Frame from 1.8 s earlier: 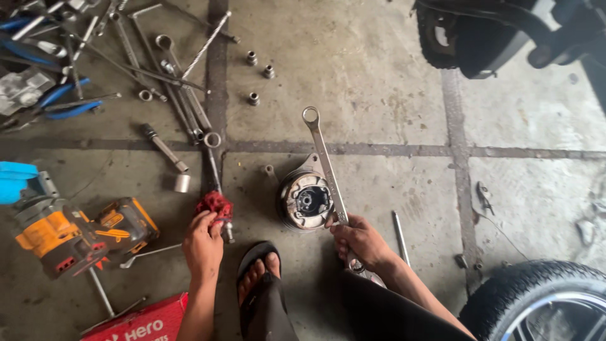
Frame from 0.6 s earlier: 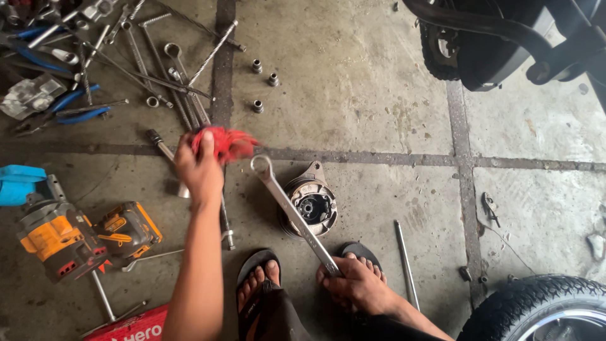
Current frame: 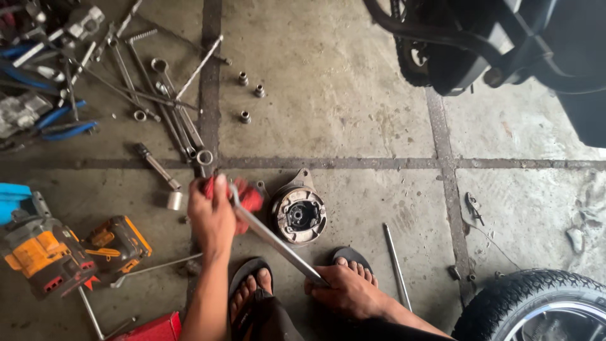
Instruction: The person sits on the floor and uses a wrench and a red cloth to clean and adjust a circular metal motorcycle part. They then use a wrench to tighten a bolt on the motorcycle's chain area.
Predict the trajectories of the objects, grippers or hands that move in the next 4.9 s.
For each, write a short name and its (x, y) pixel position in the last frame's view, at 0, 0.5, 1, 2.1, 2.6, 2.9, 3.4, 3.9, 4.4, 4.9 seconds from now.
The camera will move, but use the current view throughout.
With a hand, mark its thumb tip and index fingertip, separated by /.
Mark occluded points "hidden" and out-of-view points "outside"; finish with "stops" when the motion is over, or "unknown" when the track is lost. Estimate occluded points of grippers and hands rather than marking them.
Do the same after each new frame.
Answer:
long silver ring wrench: (283, 249) (348, 174) (373, 100) (361, 101) (369, 96) (379, 108) (398, 136) (383, 118) (414, 117) (450, 116)
red cloth: (237, 199) (180, 257) stops
left hand: (219, 179)/(214, 180) (284, 151)/(263, 144) (407, 28)/(402, 30) (401, 42)/outside outside outside (349, 12)/outside (397, 33)/(399, 29) (420, 20)/(415, 15) (417, 16)/(403, 34)
right hand: (319, 295)/(314, 289) (364, 213)/(358, 208) (360, 127)/(357, 124) (349, 88)/(346, 112) (352, 97)/(346, 116) (363, 116)/(361, 136) (401, 168)/(398, 178) (376, 156)/(375, 159) (346, 30)/(360, 9) (440, 118)/(427, 132)

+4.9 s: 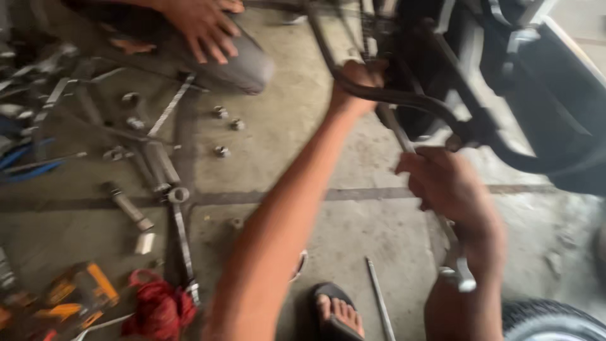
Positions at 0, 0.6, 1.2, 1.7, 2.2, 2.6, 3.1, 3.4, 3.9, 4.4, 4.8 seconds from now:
long silver ring wrench: (415, 159) (386, 155) (359, 151) (354, 131) (350, 142) hidden hidden hidden hidden (348, 138) (360, 162)
left hand: (382, 67)/(372, 81) (371, 71)/(378, 51) (365, 71)/(366, 71) (376, 71)/(380, 60) (365, 82)/(368, 70) (371, 75)/(378, 54) unknown
right hand: (403, 164)/(394, 177) (347, 68)/(349, 71) (344, 154)/(349, 164) (333, 120)/(340, 117) (336, 146)/(342, 151) (327, 96)/(331, 100) unknown

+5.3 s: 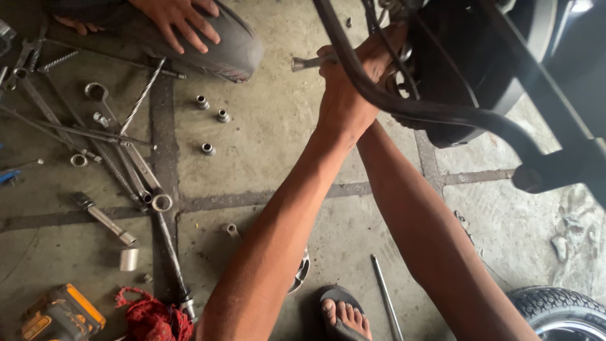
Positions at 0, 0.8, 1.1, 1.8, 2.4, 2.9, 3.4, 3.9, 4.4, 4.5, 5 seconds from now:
long silver ring wrench: (327, 62) (399, 178) (404, 177) (418, 174) hidden hidden (372, 153) (379, 156) (386, 159) (398, 172) hidden
left hand: (374, 67)/(392, 32) (403, 51)/(390, 58) (396, 60)/(394, 47) (407, 41)/(387, 55) (380, 66)/(399, 25) (392, 70)/(392, 64) (396, 67)/(388, 59) (370, 63)/(404, 31) (406, 62)/(398, 63) (413, 49)/(400, 68) (387, 64)/(397, 34)
right hand: (323, 51)/(335, 53) (394, 191)/(384, 204) (327, 134)/(334, 139) (403, 184)/(402, 206) (330, 51)/(339, 45) (316, 104)/(335, 83) (354, 169)/(354, 179) (358, 17)/outside (365, 170)/(369, 179) (390, 190)/(399, 219) (328, 80)/(345, 71)

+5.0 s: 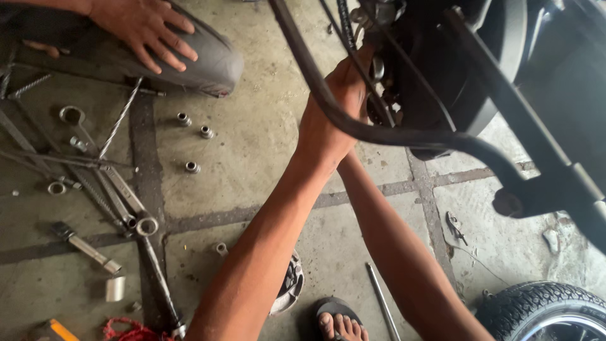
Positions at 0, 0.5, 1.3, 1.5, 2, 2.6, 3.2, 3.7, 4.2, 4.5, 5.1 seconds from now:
long silver ring wrench: hidden hidden hidden hidden hidden (372, 186) (332, 163) (359, 176) (391, 191) (337, 155) (354, 171)
left hand: (364, 80)/(372, 50) (359, 81)/(375, 33) (358, 83)/(364, 62) (350, 86)/(369, 45) (353, 87)/(374, 41) (384, 73)/(377, 79) (362, 87)/(360, 52) (368, 79)/(371, 49) (383, 55)/(380, 73) (350, 87)/(358, 64) (350, 89)/(374, 49)
right hand: (309, 95)/(325, 85) (291, 100)/(293, 85) (310, 147)/(312, 137) (305, 71)/(318, 56) (292, 87)/(304, 63) (362, 221)/(362, 234) (315, 159)/(319, 157) (297, 130)/(301, 104) (396, 250)/(390, 237) (319, 176)/(317, 180) (290, 60)/(288, 68)

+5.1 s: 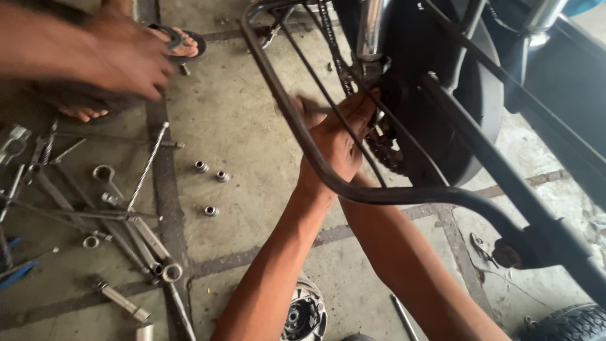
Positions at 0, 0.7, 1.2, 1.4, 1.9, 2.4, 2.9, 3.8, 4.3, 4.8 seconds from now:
long silver ring wrench: (368, 203) (391, 220) (350, 193) (336, 184) (303, 162) (395, 219) (362, 223) (364, 231) (352, 227) (359, 188)
left hand: (355, 127)/(374, 90) (380, 107)/(373, 105) (362, 116)/(372, 91) (350, 120)/(374, 95) (357, 133)/(353, 131) (390, 96)/(389, 93) (345, 153)/(339, 163) unknown
right hand: (296, 106)/(294, 112) (390, 268)/(385, 268) (305, 135)/(305, 133) (308, 118)/(306, 117) (300, 140)/(298, 142) (399, 269)/(393, 269) (368, 266)/(369, 270) (368, 275)/(374, 280) (361, 271)/(363, 274) (367, 227)/(367, 236)

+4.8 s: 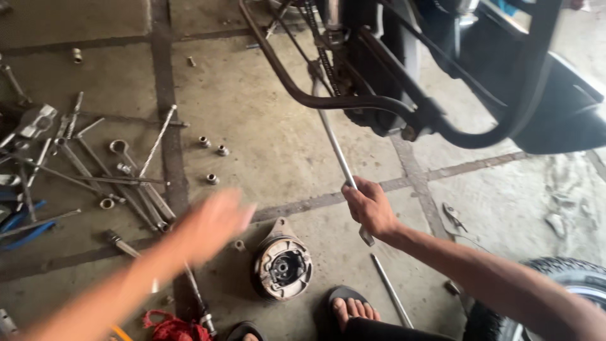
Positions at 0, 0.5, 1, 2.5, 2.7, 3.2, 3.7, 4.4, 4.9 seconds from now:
long silver ring wrench: (340, 156) (366, 174) (316, 144) (336, 157) (340, 159) (351, 164) (364, 170) hidden hidden
left hand: (259, 207)/(242, 198) (352, 94)/(355, 106) (338, 91)/(339, 85) (336, 84)/(338, 78) (330, 90)/(336, 77) (342, 87)/(342, 74) (344, 72)/(345, 82) (326, 93)/(339, 59) (326, 93)/(344, 58)
right hand: (347, 189)/(347, 198) (377, 209)/(375, 213) (306, 155)/(302, 156) (328, 188)/(328, 194) (303, 143)/(302, 146) (304, 148)/(298, 142) (362, 213)/(368, 214) (303, 78)/(330, 67) (294, 88)/(317, 92)

